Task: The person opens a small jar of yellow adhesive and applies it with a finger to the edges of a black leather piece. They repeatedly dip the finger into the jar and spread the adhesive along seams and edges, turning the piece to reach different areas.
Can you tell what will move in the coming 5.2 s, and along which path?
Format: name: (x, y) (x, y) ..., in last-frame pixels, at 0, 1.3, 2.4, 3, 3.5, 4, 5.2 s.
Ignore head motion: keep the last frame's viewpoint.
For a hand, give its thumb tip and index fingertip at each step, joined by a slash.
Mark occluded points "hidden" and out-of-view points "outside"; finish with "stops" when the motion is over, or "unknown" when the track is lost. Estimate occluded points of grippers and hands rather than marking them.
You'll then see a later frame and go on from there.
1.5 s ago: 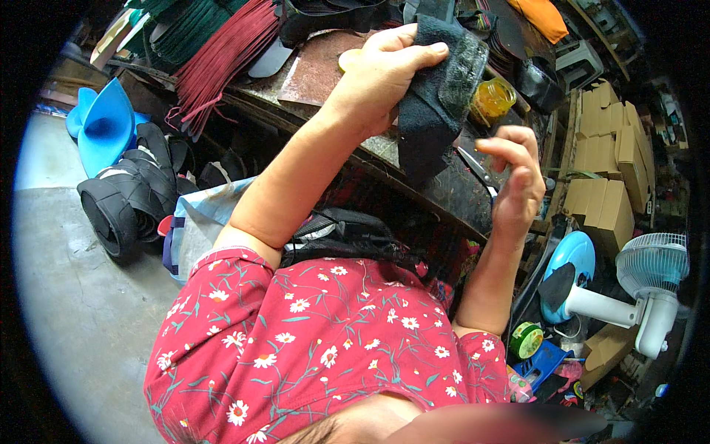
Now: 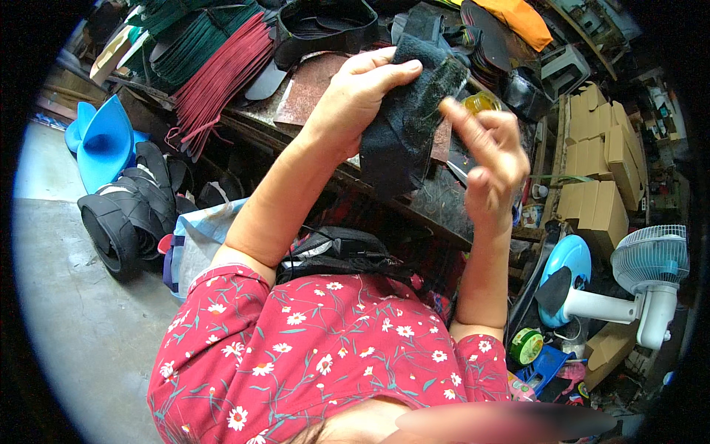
black leather shoe upper: (410, 113) (447, 88) (452, 74) (453, 82) (430, 132) (439, 110) (420, 123)
left hand: (423, 66)/(434, 63) (440, 54)/(452, 46) (443, 48)/(448, 44) (388, 38)/(378, 27) (411, 78)/(420, 82) (402, 70)/(416, 67) (421, 68)/(436, 68)
right hand: (469, 186)/(450, 104) (428, 160)/(551, 127) (459, 134)/(491, 90) (521, 33)/outside (500, 108)/(497, 70) (496, 127)/(502, 97) (522, 123)/(505, 113)

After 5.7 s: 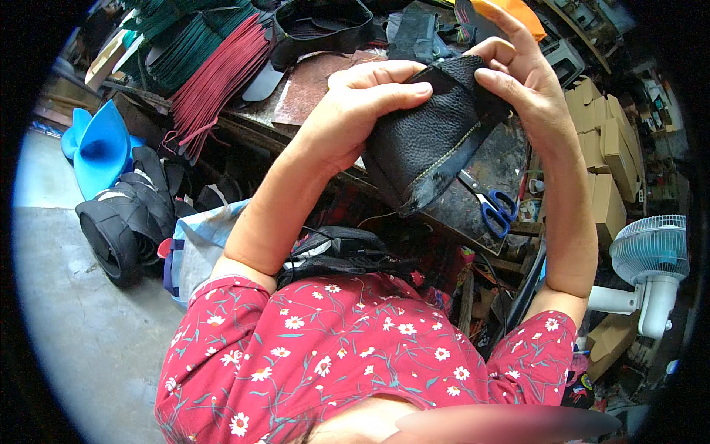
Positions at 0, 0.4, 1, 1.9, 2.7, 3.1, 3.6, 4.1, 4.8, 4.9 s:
black leather shoe upper: (433, 131) (428, 111) (423, 114) (452, 141) (420, 122) (425, 110) (433, 116) (423, 109) (436, 119) (431, 121)
left hand: (422, 86)/(436, 75) (418, 61)/(437, 58) (416, 52)/(436, 56) (478, 85)/(474, 81) (430, 64)/(440, 59) (423, 59)/(434, 54) (426, 53)/(439, 49) (418, 51)/(430, 48) (433, 57)/(445, 55) (431, 54)/(442, 52)
right hand: (480, 77)/(475, 16) (492, 127)/(463, 75) (496, 132)/(445, 97) (508, 91)/(495, 30) (507, 110)/(487, 100) (520, 116)/(504, 103) (474, 126)/(474, 66) (455, 178)/(434, 121) (474, 136)/(466, 81) (468, 150)/(460, 90)

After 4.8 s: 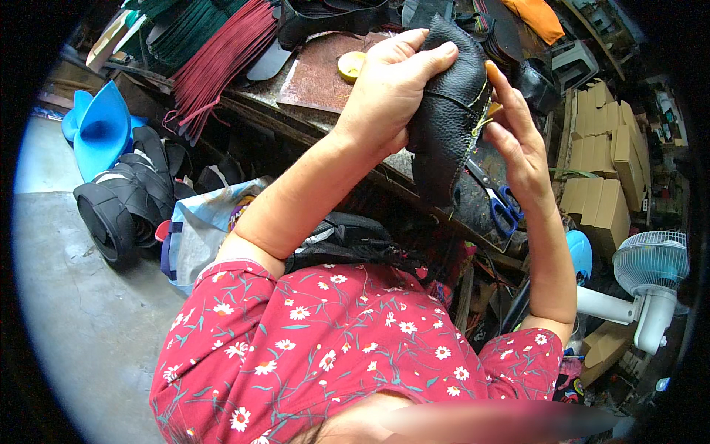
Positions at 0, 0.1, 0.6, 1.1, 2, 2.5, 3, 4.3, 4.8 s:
black leather shoe upper: (450, 111) (444, 112) (436, 97) (459, 69) (459, 98) (435, 88) (440, 88) (440, 164) (488, 133)
left hand: (451, 45)/(464, 44) (449, 42)/(461, 40) (432, 29)/(441, 29) (469, 65)/(465, 38) (473, 48)/(482, 47) (452, 34)/(464, 33) (443, 33)/(456, 35) (482, 145)/(482, 111) (466, 79)/(475, 80)
right hand: (489, 132)/(484, 73) (482, 146)/(477, 82) (489, 161)/(473, 127) (522, 104)/(508, 88) (509, 121)/(500, 55) (470, 151)/(452, 102) (483, 145)/(459, 118) (522, 137)/(507, 70) (568, 78)/(567, 40)

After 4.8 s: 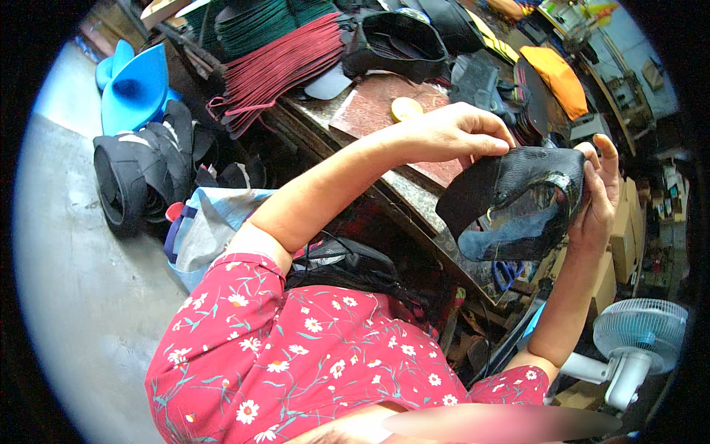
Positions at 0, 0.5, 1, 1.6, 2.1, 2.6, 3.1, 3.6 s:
black leather shoe upper: (516, 200) (398, 68) (376, 62) stops
dark felt-lined leather piece: (475, 82) (475, 82) (475, 82) (482, 84) (526, 166) (486, 217) (492, 206) (478, 202)
left hand: (506, 150)/(510, 151) (368, 41)/(381, 26) (335, 23)/(341, 16) (410, 67)/(417, 54) (469, 122)/(492, 157) (477, 215)/(482, 210) (470, 210)/(448, 198) (474, 175)/(480, 170)
right hand: (586, 162)/(593, 130) (471, 30)/(469, 14) (451, 28)/(456, 13) (484, 96)/(503, 67) (550, 161)/(573, 117) (507, 191)/(540, 148) (509, 205)/(560, 157) (538, 171)/(524, 160)

